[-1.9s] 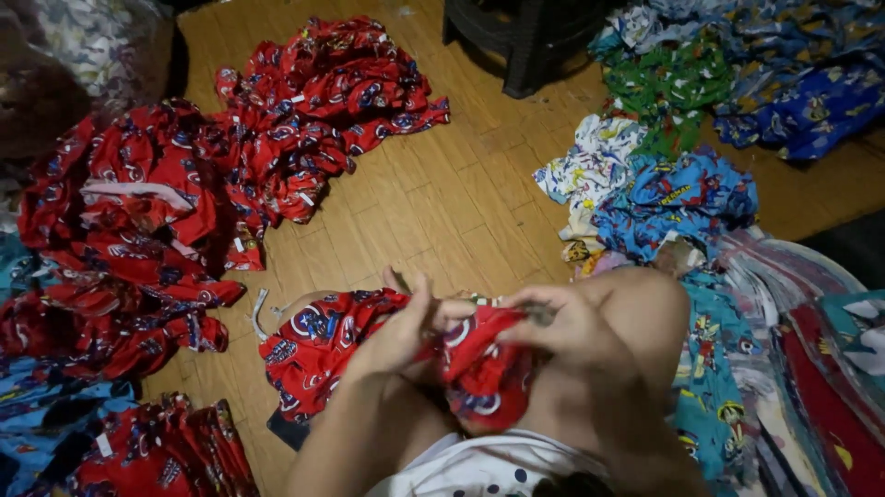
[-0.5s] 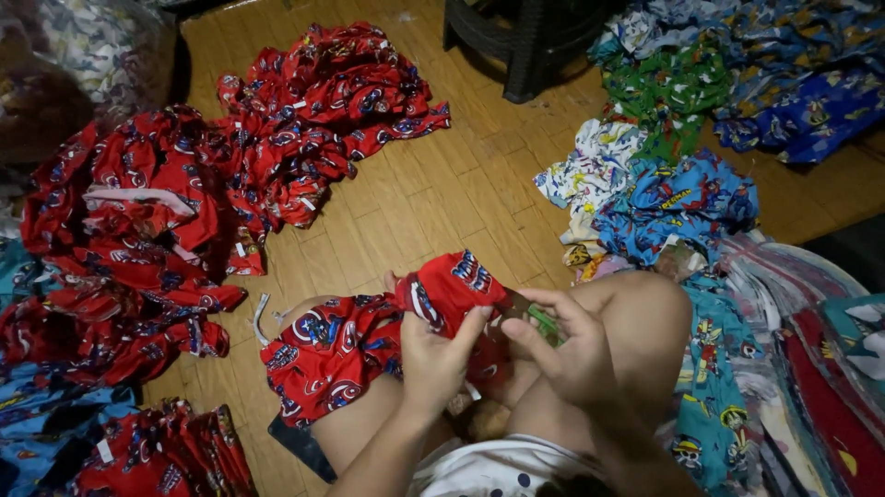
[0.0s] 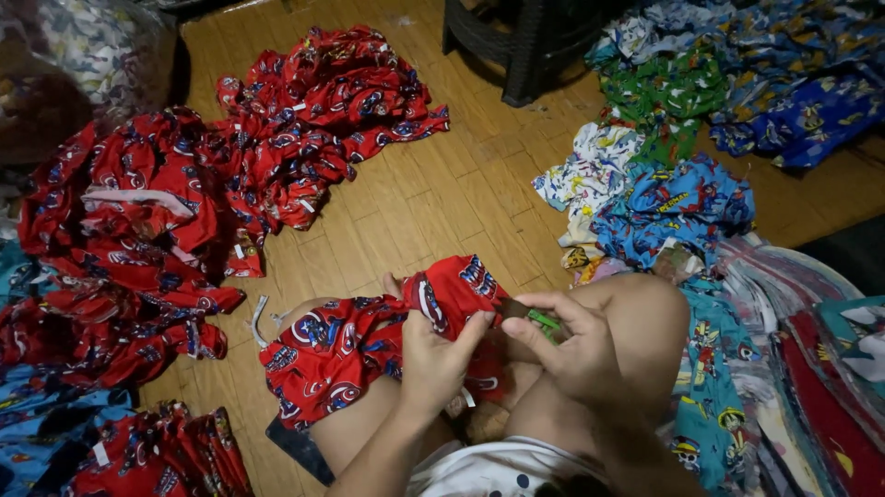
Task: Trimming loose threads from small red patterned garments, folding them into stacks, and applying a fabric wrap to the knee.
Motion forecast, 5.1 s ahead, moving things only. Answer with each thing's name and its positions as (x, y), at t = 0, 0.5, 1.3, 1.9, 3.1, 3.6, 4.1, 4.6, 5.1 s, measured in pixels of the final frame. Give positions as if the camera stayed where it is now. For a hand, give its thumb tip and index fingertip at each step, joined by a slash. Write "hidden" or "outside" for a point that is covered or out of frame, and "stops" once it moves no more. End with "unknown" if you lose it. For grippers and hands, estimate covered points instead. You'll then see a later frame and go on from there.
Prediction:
red superhero-print T-shirt: (458, 306) (505, 317) (625, 347) (625, 343) (629, 339) (637, 336) (638, 335) (641, 334) (621, 334)
green thread snips: (535, 318) (584, 330) (740, 418) (738, 421) hidden (615, 407) (617, 404) (618, 401) (678, 380)
left hand: (484, 316)/(473, 304) (536, 349)/(525, 334) (570, 399)/(562, 388) (509, 326)/(521, 309) (559, 366)/(552, 317) (572, 380)/(554, 325) (583, 388)/(560, 325) (583, 377)/(568, 321) (529, 359)/(526, 324)
right hand: (513, 334)/(514, 303) (548, 346)/(554, 325) (739, 409)/(743, 404) (703, 426)/(704, 415) (623, 428)/(638, 379) (583, 402)/(599, 381) (608, 395)/(603, 391) (593, 396)/(603, 384) (664, 397)/(672, 385)

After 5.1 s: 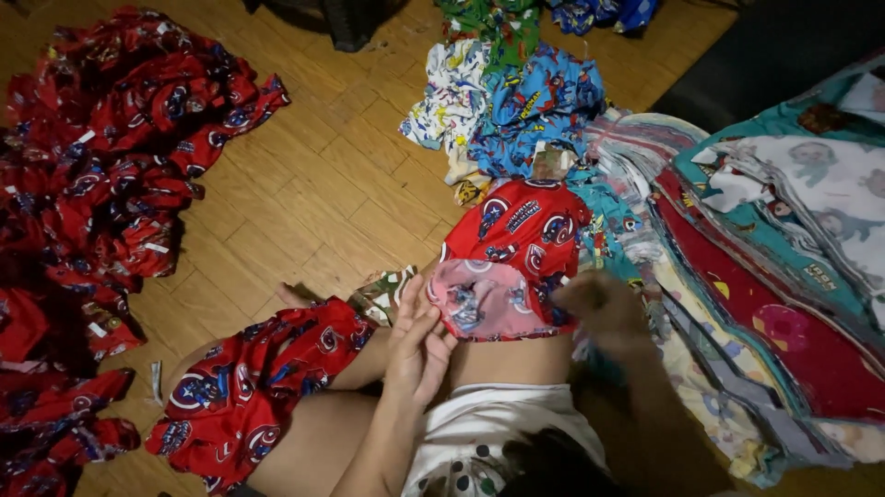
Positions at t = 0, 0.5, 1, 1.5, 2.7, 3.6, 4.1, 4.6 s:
red superhero-print T-shirt: (509, 257) (497, 259) (348, 87) (373, 207) (302, 159) (355, 230) (343, 219) (341, 221)
green thread snips: (567, 281) (611, 240) (530, 98) (487, 69) hidden hidden hidden hidden
left hand: (433, 314)/(420, 281) (394, 328)/(393, 267) (126, 201)/(102, 149) (215, 180)/(219, 179) (193, 219)/(186, 207) (267, 208)/(265, 215) (252, 203)/(246, 208) (323, 233)/(300, 204)
right hand: (565, 298)/(569, 284) (593, 262)/(582, 249) (548, 108)/(535, 94) (459, 88)/(469, 102) (442, 128)/(438, 125) (389, 173)/(402, 173) (410, 125)/(414, 124) (379, 177)/(372, 163)

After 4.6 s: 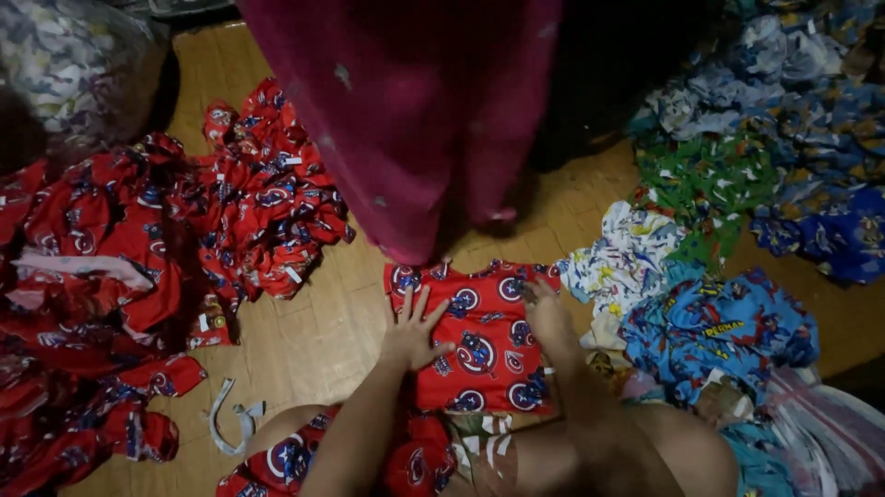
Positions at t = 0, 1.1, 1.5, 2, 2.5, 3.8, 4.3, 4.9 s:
red superhero-print shorts: (401, 456) (401, 456) (401, 456) (401, 456) outside (483, 350) (509, 478) (436, 410)
green thread snips: hidden hidden hidden hidden (587, 492) outside outside outside
left hand: (457, 345)/(446, 302) (419, 275)/(427, 263) (193, 449)/(194, 434) outside outside outside/(499, 496) outside (292, 492)/(251, 443)
right hand: (526, 305)/(524, 287) (444, 399)/(432, 388) (478, 358)/(467, 350) (460, 399)/(457, 391) (586, 451)/(556, 431) outside outside outside

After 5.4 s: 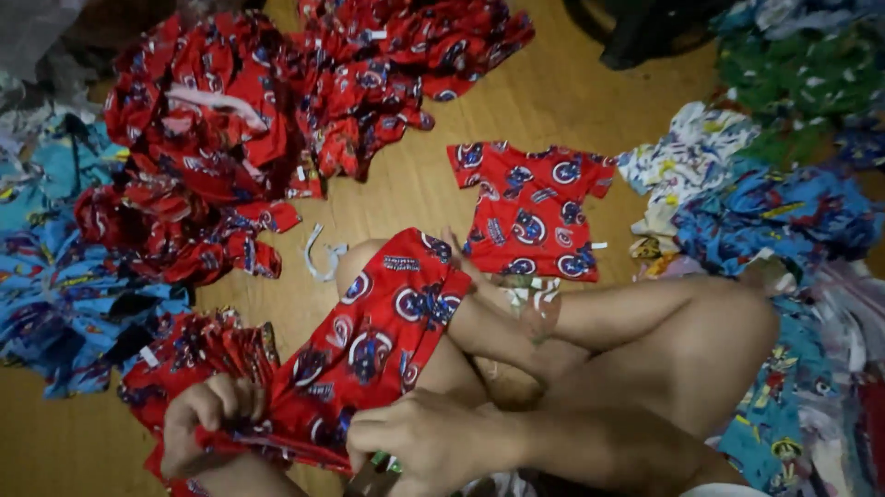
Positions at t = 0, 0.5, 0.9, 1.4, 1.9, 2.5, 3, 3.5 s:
red superhero-print T-shirt: (532, 214) (532, 214) (532, 214) (532, 214) (539, 191) (533, 152) (554, 177) (144, 352)
red superhero-print shorts: (366, 352) (420, 313) (419, 312) (539, 198) hidden hidden hidden hidden
green thread snips: (376, 469) (497, 286) (468, 275) (600, 192) (590, 200) (580, 208) hidden hidden
left hand: (204, 433)/(212, 428) (432, 230)/(429, 214) (392, 322)/(375, 325) (511, 165)/(486, 142) (491, 223)/(482, 225) (483, 160)/(457, 163) (513, 188)/(506, 186) (244, 340)/(172, 365)
right hand: (388, 492)/(368, 464) (480, 300)/(484, 282) (444, 293)/(455, 277) (576, 193)/(587, 196) (579, 245)/(588, 250) (585, 173)/(591, 170) (590, 219)/(589, 212) (350, 219)/(348, 189)

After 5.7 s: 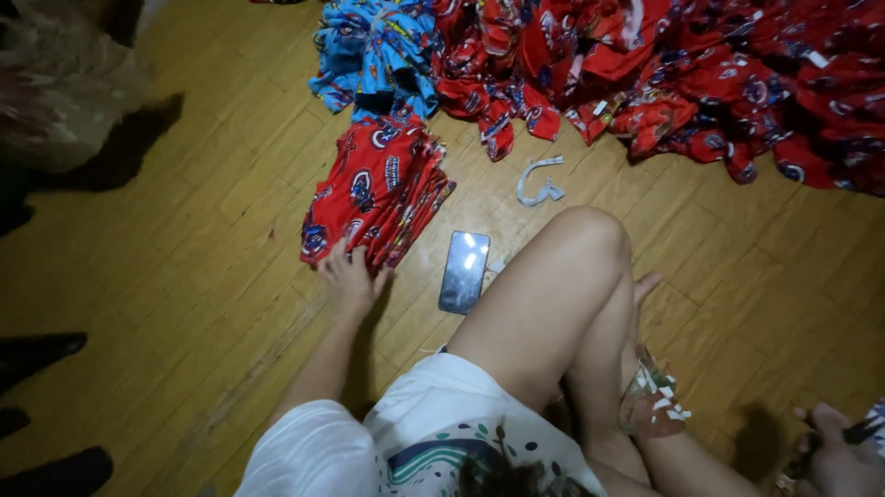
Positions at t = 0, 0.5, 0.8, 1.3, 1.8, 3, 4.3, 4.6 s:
red superhero-print T-shirt: (365, 191) (496, 311) stops
green thread snips: hidden hidden hidden (790, 449) (775, 452) (780, 457) (778, 432) (770, 445)
red cartoon-print garment: hidden hidden hidden hidden (703, 116) (617, 342) (682, 328) (682, 328)
red cartoon-print garment with pale inside: hidden hidden hidden hidden hidden hidden (758, 58) outside
left hand: (391, 268)/(366, 247) (457, 193)/(468, 155) unknown

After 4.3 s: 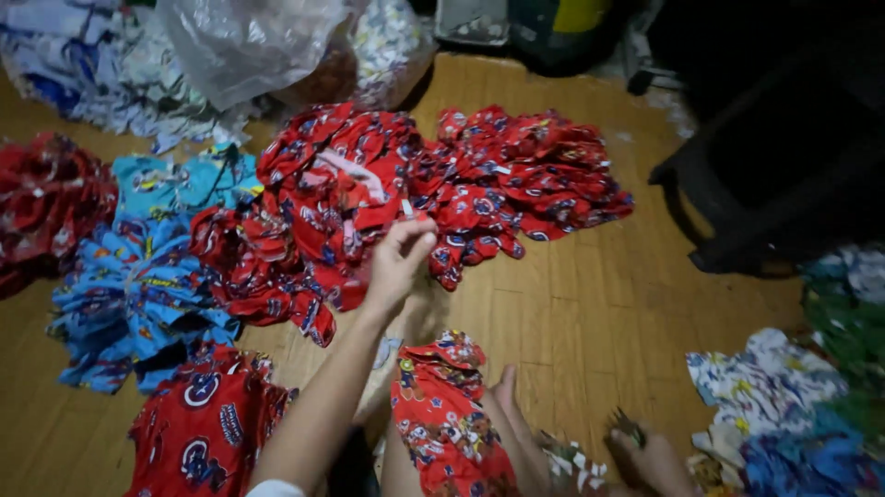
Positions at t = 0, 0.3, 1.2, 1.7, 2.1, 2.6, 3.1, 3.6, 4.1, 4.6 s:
green thread snips: (628, 428) (629, 445) outside outside outside outside outside outside outside outside
red cartoon-print garment with pale inside: (419, 221) (626, 345) (451, 496) outside outside outside outside outside outside outside
left hand: (431, 242)/(432, 228) (513, 289)/(528, 238) (317, 425)/(305, 485) (472, 468)/(476, 461) (576, 450)/(576, 442) (566, 459)/(559, 458) outside outside outside outside
right hand: (618, 437)/(628, 430) (678, 433)/(669, 419) (620, 484)/(616, 479) outside outside outside outside outside outside outside

